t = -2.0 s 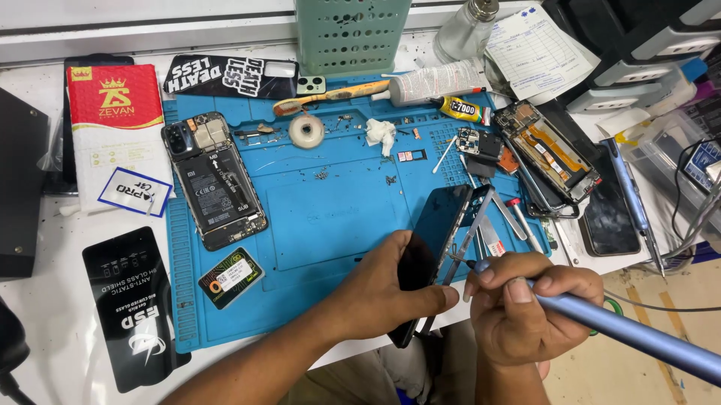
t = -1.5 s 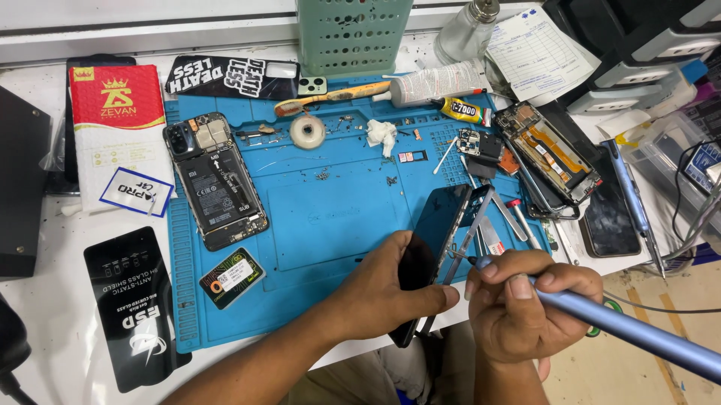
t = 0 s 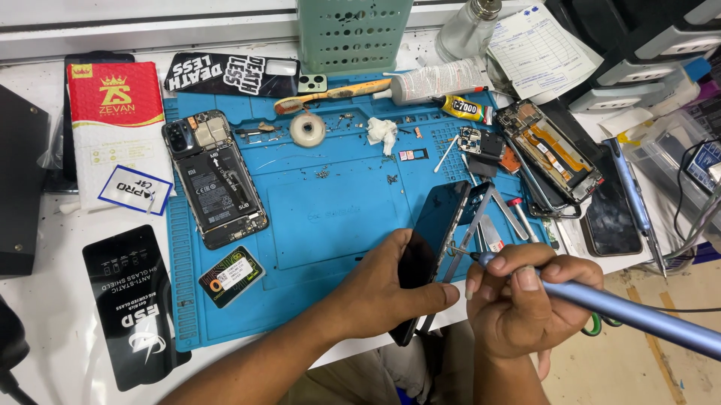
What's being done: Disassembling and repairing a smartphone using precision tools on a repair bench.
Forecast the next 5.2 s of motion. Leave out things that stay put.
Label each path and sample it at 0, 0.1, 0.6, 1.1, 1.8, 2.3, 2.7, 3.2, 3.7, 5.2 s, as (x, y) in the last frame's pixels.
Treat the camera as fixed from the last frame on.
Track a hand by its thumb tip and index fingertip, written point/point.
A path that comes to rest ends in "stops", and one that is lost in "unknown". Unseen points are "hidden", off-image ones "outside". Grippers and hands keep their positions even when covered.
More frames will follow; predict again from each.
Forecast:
blue pen-style soldering iron: (597, 301) (597, 301) (599, 306) (596, 311) (584, 316) (585, 316) (586, 317) (597, 324) stops
right hand: (525, 270)/(551, 274) (525, 273)/(551, 275) (518, 274)/(544, 276) (518, 274)/(540, 279) (518, 281)/(540, 289) (518, 281)/(540, 289) (517, 279)/(540, 289) (523, 281)/(549, 289) stops

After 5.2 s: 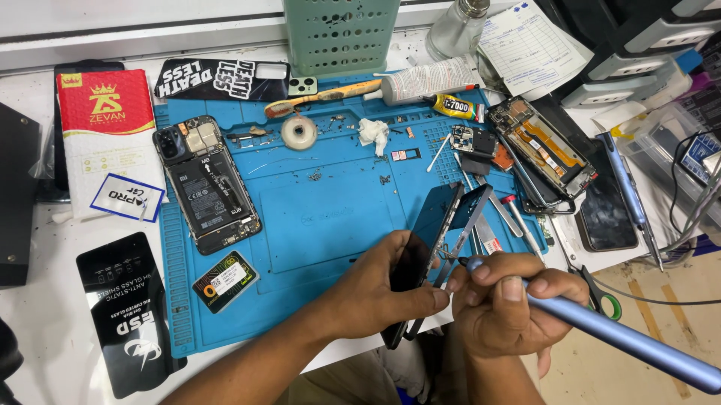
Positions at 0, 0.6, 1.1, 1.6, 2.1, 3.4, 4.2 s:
right hand: (513, 280)/(536, 287) (513, 279)/(538, 286) (517, 280)/(542, 287) (512, 285)/(538, 292) (514, 292)/(533, 302) (517, 287)/(538, 299) (518, 284)/(540, 295)

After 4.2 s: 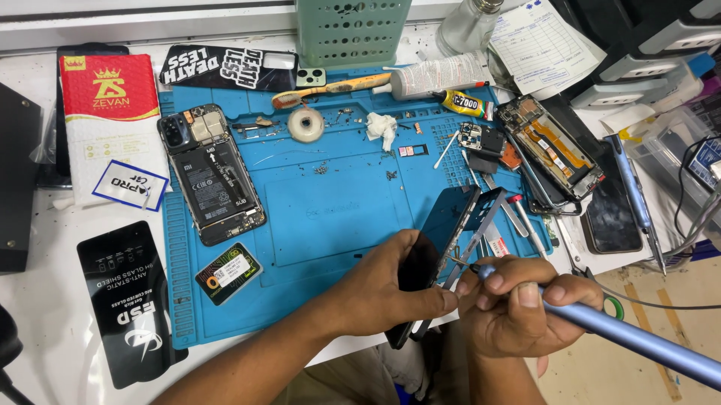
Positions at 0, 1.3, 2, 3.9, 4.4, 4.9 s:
black smartphone with loosened blue frame: (442, 258) (441, 257) (440, 256) (471, 253) (470, 237) (480, 265)
blue pen-style soldering iron: (595, 322) (596, 323) (594, 323) hidden (637, 321) (644, 295)
left hand: (454, 297)/(449, 261) (454, 297)/(442, 264) (453, 294)/(439, 267) (457, 295)/(455, 243) (474, 276)/(470, 241) (448, 275)/(442, 269)

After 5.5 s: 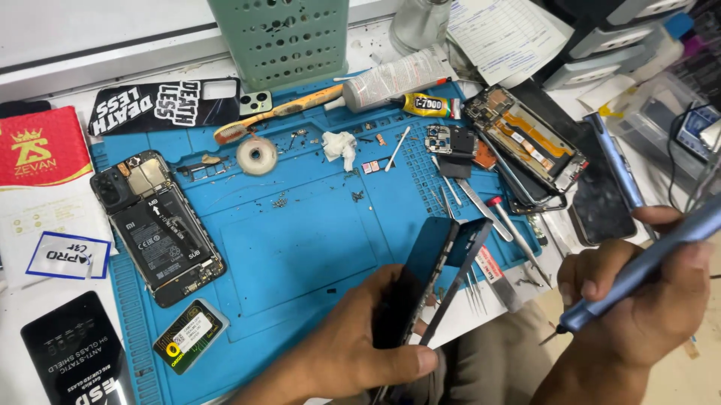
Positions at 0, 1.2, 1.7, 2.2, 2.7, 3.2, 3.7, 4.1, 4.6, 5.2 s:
black smartphone with loosened blue frame: (430, 287) (417, 296) (417, 297) (417, 301) (421, 301) (422, 300) (422, 287) (398, 279) (413, 289) (411, 289)
blue pen-style soldering iron: (648, 264) (635, 138) (632, 140) (633, 143) (639, 163) stops
left hand: (432, 358)/(427, 298) (424, 332)/(423, 290) (427, 335)/(427, 289) (428, 338)/(426, 291) (431, 339)/(429, 290) (432, 339)/(429, 289) (433, 350)/(426, 275) (418, 343)/(405, 250) (424, 375)/(414, 278) (432, 374)/(406, 289)
right hand: (699, 254)/(642, 216) (653, 157)/(639, 160) (640, 163)/(644, 175) (658, 159)/(653, 170) (574, 203)/(596, 157) (575, 207)/(618, 156) (560, 282)/(565, 253) (420, 375)/(440, 272) (459, 310)/(466, 293) (429, 322)/(428, 307)

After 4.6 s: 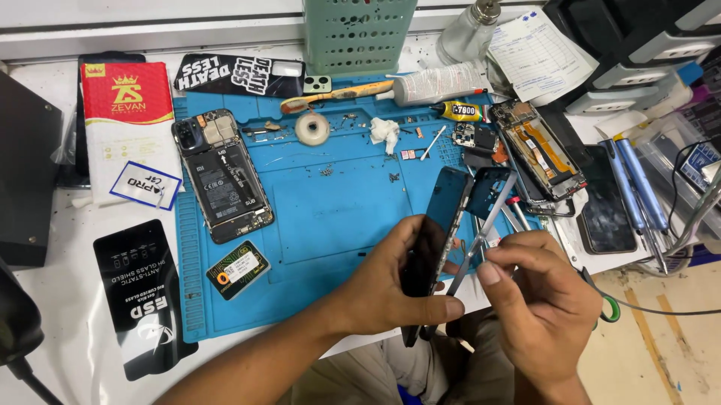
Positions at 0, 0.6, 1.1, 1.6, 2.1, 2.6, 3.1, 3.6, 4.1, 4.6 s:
left hand: (455, 308)/(447, 240) (462, 308)/(440, 247) (461, 310)/(435, 242) (459, 314)/(435, 246) (458, 314)/(433, 244) (458, 314)/(436, 243) (459, 314)/(435, 247) stops
right hand: (486, 266)/(493, 254) (462, 269)/(461, 259) (459, 271)/(467, 267) (459, 273)/(466, 269) (462, 273)/(466, 267) (461, 274)/(465, 269) (459, 269)/(465, 267) (461, 266)/(462, 265) stops

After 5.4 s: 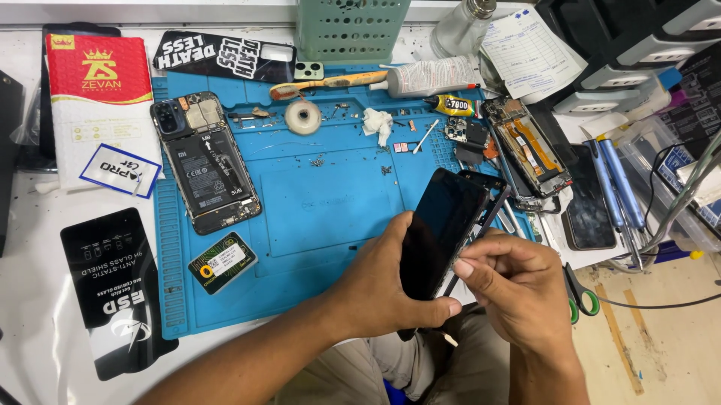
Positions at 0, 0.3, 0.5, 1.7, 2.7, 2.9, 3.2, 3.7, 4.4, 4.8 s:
black smartphone with loosened blue frame: (448, 242) (447, 241) (447, 240) (431, 229) (446, 253) stops
long steel tweezers: hidden hidden hidden (473, 230) (576, 305) (574, 305) (573, 306) (575, 305) (576, 309) (575, 314)
left hand: (457, 307)/(426, 248) (455, 306)/(425, 248) (457, 306)/(427, 248) (446, 269)/(431, 230) (453, 310)/(443, 262) (453, 310)/(445, 260) (453, 310)/(443, 262) (453, 312)/(444, 264) (455, 309)/(437, 263) (455, 306)/(443, 258)
right hand: (459, 266)/(464, 255) (457, 265)/(463, 255) (456, 266)/(463, 256) (470, 258)/(484, 256) (504, 284)/(532, 282) (496, 283)/(523, 282) (496, 283)/(522, 283) (496, 283)/(521, 286) (493, 278)/(516, 285) (490, 277)/(507, 286)

